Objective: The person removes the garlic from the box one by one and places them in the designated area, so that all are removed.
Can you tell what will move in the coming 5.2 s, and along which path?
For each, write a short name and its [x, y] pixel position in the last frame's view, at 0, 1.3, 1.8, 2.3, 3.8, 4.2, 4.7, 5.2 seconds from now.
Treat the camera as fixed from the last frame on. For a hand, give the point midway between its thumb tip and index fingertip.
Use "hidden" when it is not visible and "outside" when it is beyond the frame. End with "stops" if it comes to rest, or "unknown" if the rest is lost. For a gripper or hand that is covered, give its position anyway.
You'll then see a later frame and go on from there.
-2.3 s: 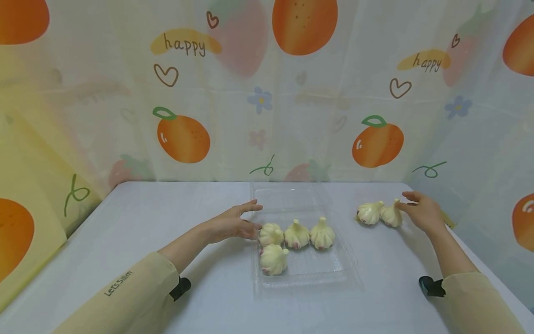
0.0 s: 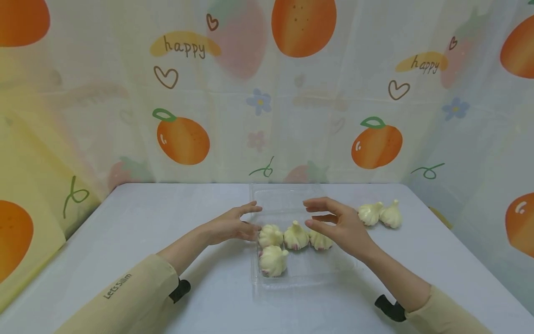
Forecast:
white garlic bulb: [273, 261] [273, 261] [273, 261] [273, 261] [277, 245] [287, 232] [300, 216] [314, 202]
right hand: [300, 214] [271, 254] [273, 258] [273, 257] [281, 240] [290, 227] [304, 212] [319, 198]

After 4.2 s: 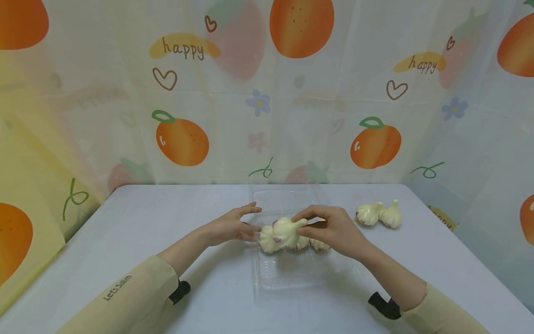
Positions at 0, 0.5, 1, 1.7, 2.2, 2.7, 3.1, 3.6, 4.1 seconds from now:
white garlic bulb: [286, 232] [299, 216] [313, 203] [341, 188] [367, 178] [388, 179] [405, 183] [412, 194] [413, 205]
right hand: [290, 227] [304, 212] [318, 198] [345, 184] [374, 174] [394, 174] [412, 179] [418, 189] [418, 198]

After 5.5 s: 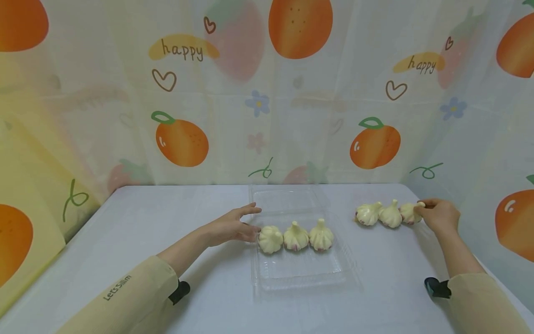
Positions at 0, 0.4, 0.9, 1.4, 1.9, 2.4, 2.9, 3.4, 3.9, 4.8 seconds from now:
white garlic bulb: [410, 213] [410, 213] [401, 206] stops
right hand: [413, 204] [413, 204] [412, 205] [413, 200] [406, 191] [384, 185] [364, 187] [346, 195] [330, 204] [316, 216]

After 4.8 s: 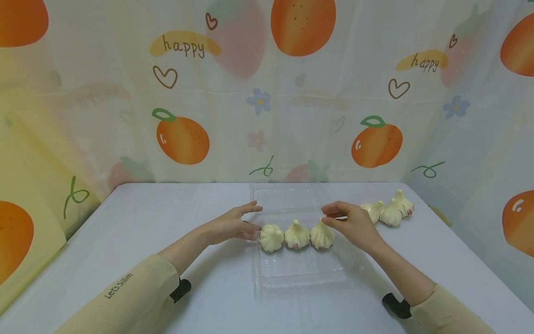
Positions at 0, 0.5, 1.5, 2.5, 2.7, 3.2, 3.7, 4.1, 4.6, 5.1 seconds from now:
white garlic bulb: [322, 236] [322, 236] [322, 237] [322, 233] [322, 230] [325, 222] [333, 213] [345, 206] [358, 205] [371, 211]
right hand: [317, 215] [315, 218] [315, 222] [317, 218] [317, 216] [322, 207] [333, 198] [345, 191] [359, 190] [371, 195]

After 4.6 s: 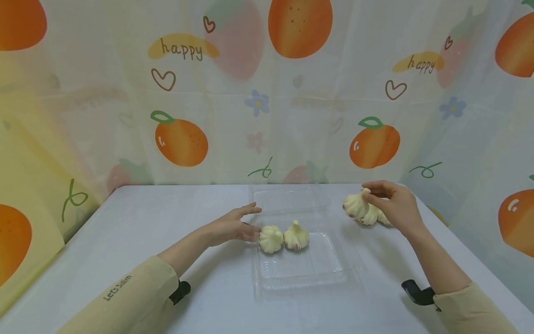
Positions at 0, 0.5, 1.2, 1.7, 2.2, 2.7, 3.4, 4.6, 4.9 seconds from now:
white garlic bulb: [356, 206] [369, 212] [382, 223] [384, 233] [382, 238] stops
right hand: [357, 191] [369, 196] [379, 208] [380, 218] [378, 222] [377, 222] [375, 221] [336, 214] [323, 218]

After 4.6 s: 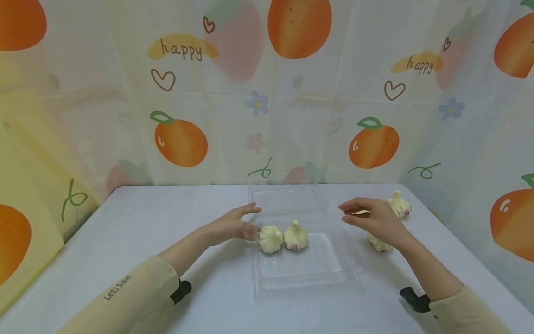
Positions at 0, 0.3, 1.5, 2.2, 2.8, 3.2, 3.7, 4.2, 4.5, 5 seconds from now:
white garlic bulb: [295, 238] [295, 238] [295, 238] [295, 238] [295, 238] [295, 237] [295, 237] [296, 236] [298, 232] [304, 223]
right hand: [336, 214] [322, 218] [293, 221] [289, 223] [289, 227] [289, 229] [291, 226] [292, 224] [294, 220] [302, 212]

